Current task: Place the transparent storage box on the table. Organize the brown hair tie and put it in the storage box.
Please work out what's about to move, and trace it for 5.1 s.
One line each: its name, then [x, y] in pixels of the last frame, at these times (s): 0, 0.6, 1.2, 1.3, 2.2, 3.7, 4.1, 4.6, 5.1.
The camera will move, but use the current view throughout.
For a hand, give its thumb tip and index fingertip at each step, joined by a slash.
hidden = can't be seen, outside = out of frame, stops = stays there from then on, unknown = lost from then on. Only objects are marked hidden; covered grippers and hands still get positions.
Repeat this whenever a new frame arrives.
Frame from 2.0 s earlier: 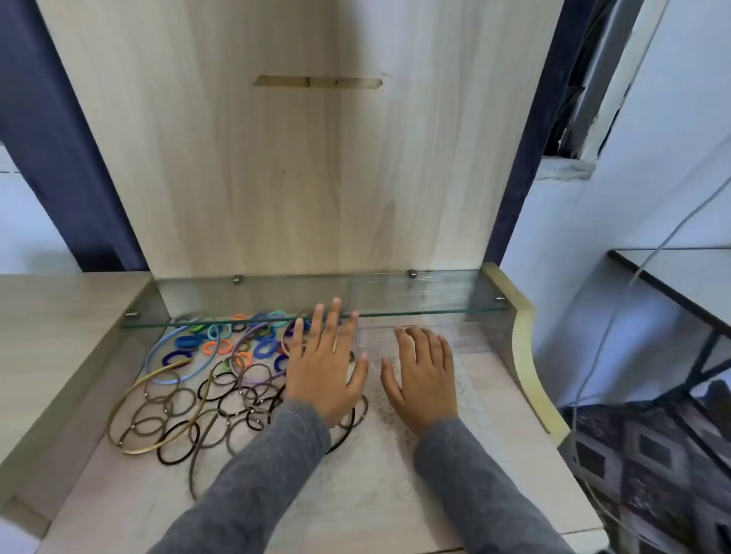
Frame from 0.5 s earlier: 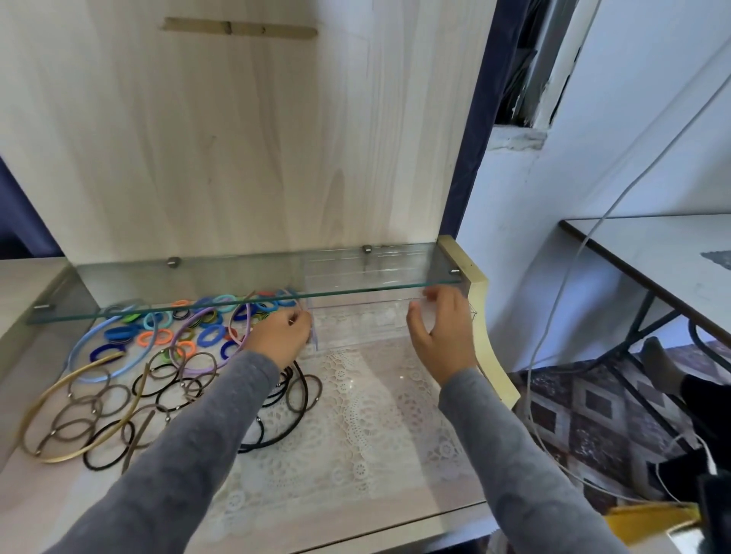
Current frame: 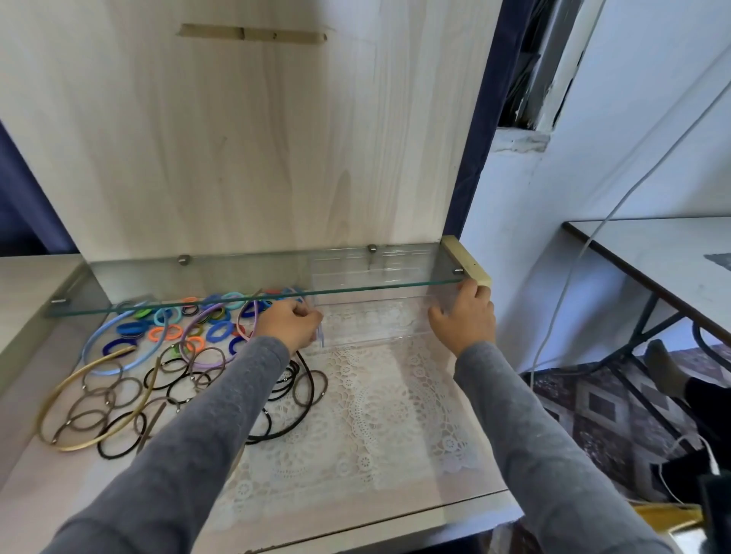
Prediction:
transparent storage box: [383, 304] [388, 329] [394, 357] [395, 358] [397, 366] [404, 361] stops
light brown headband: [169, 420] [169, 420] [169, 420] [169, 420] [169, 420] [169, 420] [190, 440] [173, 453] [164, 377]
dark brown headband: [275, 396] [275, 396] [275, 396] [275, 396] [275, 396] [275, 396] [275, 396] [270, 387] [257, 357]
left hand: [319, 311]/[315, 319] [323, 336]/[323, 328] [323, 365]/[322, 360] [324, 366]/[323, 361] [316, 361]/[318, 346] [234, 405]/[244, 381] [203, 458]/[202, 451] [208, 479]/[198, 478] [160, 390]/[160, 399]
right hand: [438, 306]/[461, 287] [448, 322]/[468, 303] [459, 343]/[475, 327] [458, 344]/[475, 329] [415, 350]/[428, 325] [272, 397]/[268, 373] [245, 440]/[248, 421] [251, 435]/[255, 426] [254, 366]/[254, 367]

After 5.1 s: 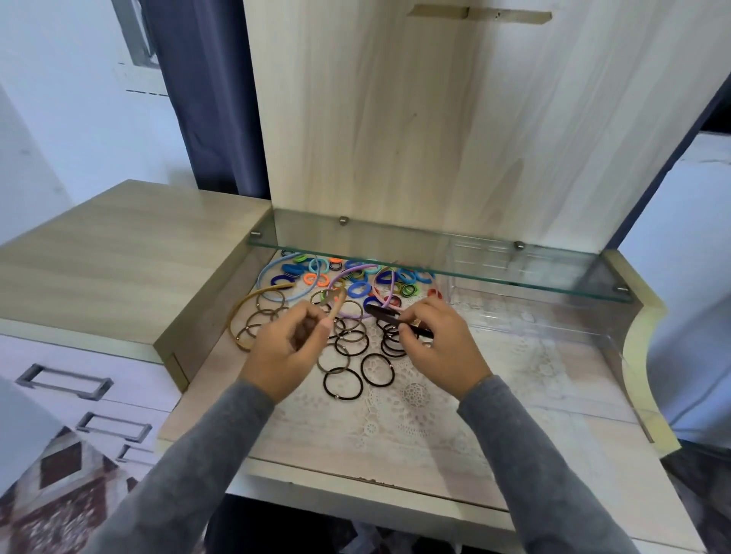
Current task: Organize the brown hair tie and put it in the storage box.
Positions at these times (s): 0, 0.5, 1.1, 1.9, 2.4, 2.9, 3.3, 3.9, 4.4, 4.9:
light brown headband: [328, 313] [320, 295] [337, 296] [338, 296] [285, 286] [232, 289] [227, 291] [236, 290] [241, 286] [265, 286]
dark brown headband: [397, 320] [402, 292] [367, 294] [352, 297] [296, 287] [247, 291] [243, 293] [250, 293] [256, 287] [281, 289]
golden yellow headband: [266, 318] [266, 318] [266, 318] [266, 318] [266, 318] [266, 318] [268, 318] [274, 315] [286, 266] [281, 273]
left hand: [329, 322]/[329, 329] [325, 270]/[328, 276] [342, 265]/[346, 266] [337, 264]/[354, 257] [280, 250]/[298, 246] [231, 257]/[243, 247] [225, 259]/[236, 248] [237, 258]/[247, 248] [224, 242]/[251, 238] [253, 249]/[284, 250]
right hand: [401, 325]/[401, 326] [410, 269]/[404, 275] [357, 274]/[356, 264] [348, 279]/[347, 266] [347, 285]/[341, 288] [277, 338]/[273, 321] [279, 336]/[275, 330] [282, 337]/[278, 328] [302, 269]/[297, 268] [279, 259]/[273, 253]

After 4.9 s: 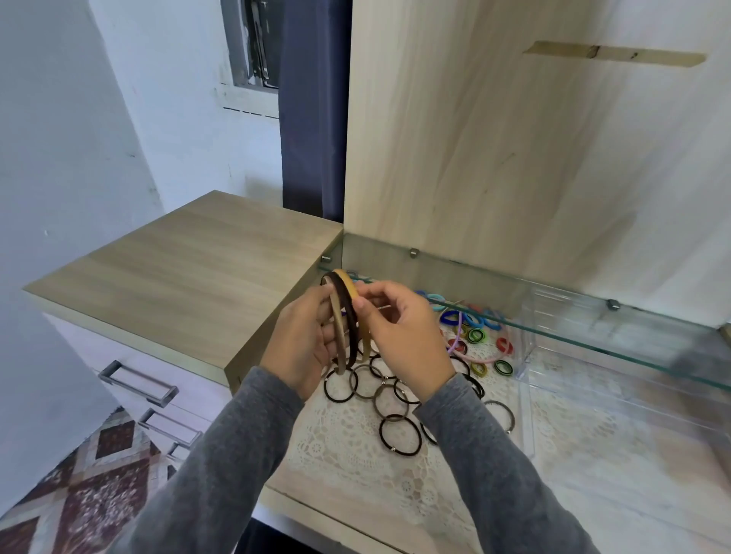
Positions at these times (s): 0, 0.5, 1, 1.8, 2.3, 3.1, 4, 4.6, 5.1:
light brown headband: [337, 323] [338, 327] [356, 326] [371, 332] [411, 358] [575, 378] [608, 427] [597, 443] [598, 447]
dark brown headband: [346, 320] [347, 324] [363, 323] [379, 331] [420, 356] [579, 377] [609, 427] [599, 442] [600, 446]
golden yellow headband: [356, 313] [358, 319] [371, 320] [391, 330] [438, 355] [602, 385] [633, 434] [618, 448] [619, 452]
left hand: [331, 285]/[362, 289] [344, 291]/[361, 292] [324, 281]/[371, 288] [341, 284]/[391, 295] [412, 336]/[409, 319] [526, 335]/[548, 342] [586, 388]/[592, 370] [569, 405]/[581, 389] [574, 406]/[579, 394]
right hand: [357, 298]/[351, 291] [353, 309]/[358, 292] [356, 307]/[378, 295] [359, 326]/[396, 301] [417, 322]/[445, 305] [640, 364]/[666, 359] [658, 449]/[682, 438] [651, 453]/[639, 434] [655, 452]/[639, 426]

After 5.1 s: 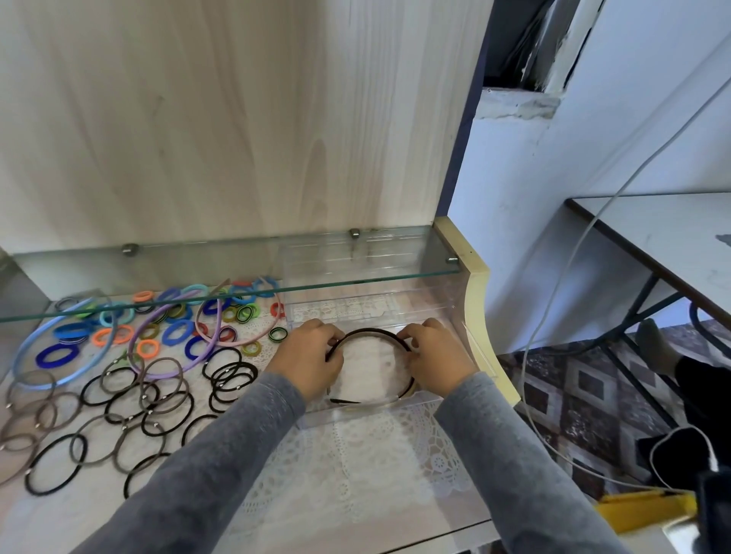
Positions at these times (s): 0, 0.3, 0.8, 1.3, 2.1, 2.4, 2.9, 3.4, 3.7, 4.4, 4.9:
light brown headband: [370, 367] [371, 368] [370, 368] [370, 365] [367, 366] [369, 369] [371, 370] [370, 369] [370, 369] [374, 367] [408, 361]
dark brown headband: [371, 366] [372, 368] [371, 368] [373, 368] [368, 366] [370, 368] [372, 370] [370, 369] [370, 369] [374, 368] [408, 361]
golden yellow headband: [372, 369] [373, 370] [373, 370] [375, 370] [370, 370] [371, 371] [373, 372] [372, 371] [373, 371] [376, 370] [409, 365]
left hand: [341, 342]/[345, 328] [336, 340]/[346, 331] [341, 359]/[344, 340] [330, 360]/[344, 341] [331, 355]/[343, 343] [333, 359]/[344, 340] [336, 357]/[343, 342] [334, 389]/[350, 340] [334, 382]/[349, 340] [349, 357]/[348, 326] [350, 359]/[347, 332]
right hand: [408, 348]/[397, 331] [405, 344]/[395, 333] [406, 343]/[402, 330] [405, 335]/[399, 328] [411, 345]/[404, 335] [416, 350]/[404, 345] [417, 353]/[407, 340] [410, 357]/[404, 341] [415, 353]/[405, 339] [394, 345]/[387, 338] [444, 344]/[430, 333]

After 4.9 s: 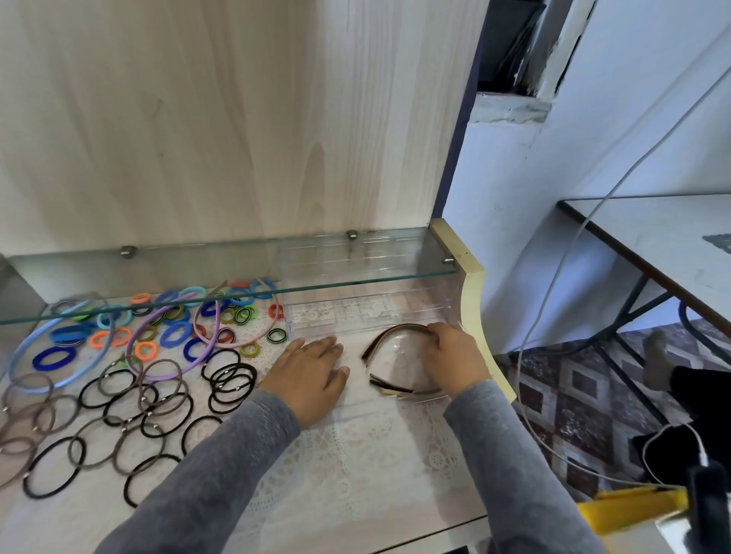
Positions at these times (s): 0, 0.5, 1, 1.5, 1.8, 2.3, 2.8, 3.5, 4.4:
light brown headband: [405, 361] [414, 360] [419, 360] stops
dark brown headband: [405, 361] [414, 360] [419, 360] stops
golden yellow headband: [407, 364] [415, 363] [420, 362] stops
black hair tie: [152, 481] [152, 481] [152, 481] [152, 481] [152, 481] [152, 481] [152, 481] [152, 481] [137, 477]
black hair tie: [202, 436] [202, 436] [202, 436] [202, 436] [202, 436] [202, 436] [202, 436] [202, 436] [192, 419]
left hand: [349, 359]/[345, 333] [347, 362]/[345, 335] [347, 364]/[344, 335] [347, 363]/[343, 336] [345, 351]/[348, 330] [198, 386]/[216, 366] [126, 456]/[141, 420] [141, 439]/[152, 384] [136, 472]/[145, 460]
right hand: [441, 344]/[427, 333] [430, 338]/[419, 328] [392, 342]/[388, 335] [410, 336]/[413, 332] [400, 327]/[399, 327] [283, 354]/[277, 339] [206, 440]/[204, 428] [223, 400]/[225, 393] [211, 400]/[209, 401]

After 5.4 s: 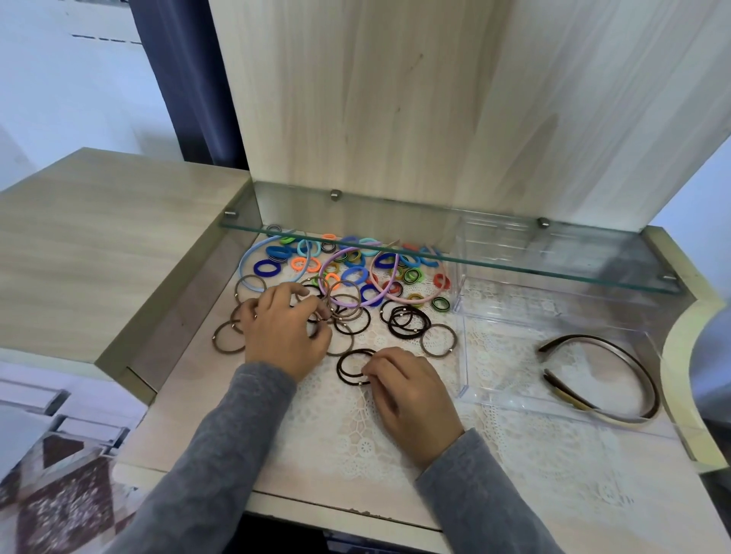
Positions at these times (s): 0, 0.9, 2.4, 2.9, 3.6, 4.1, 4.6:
brown hair tie: [336, 339] [336, 339] [336, 339] [317, 324] [359, 362] stops
black hair tie: [395, 313] [395, 313] [387, 316] [385, 317] [381, 326] [373, 339] [359, 358]
left hand: [320, 326]/[322, 317] [319, 323]/[327, 316] [328, 319]/[330, 315] [304, 318]/[302, 318] [342, 365]/[345, 365] [341, 366]/[347, 365] [322, 328]/[320, 326]
right hand: [373, 376]/[368, 371] [387, 327]/[394, 317] [386, 333]/[390, 325] [391, 332]/[391, 328] [401, 341]/[393, 334] [391, 349]/[386, 344] [376, 367]/[371, 362]

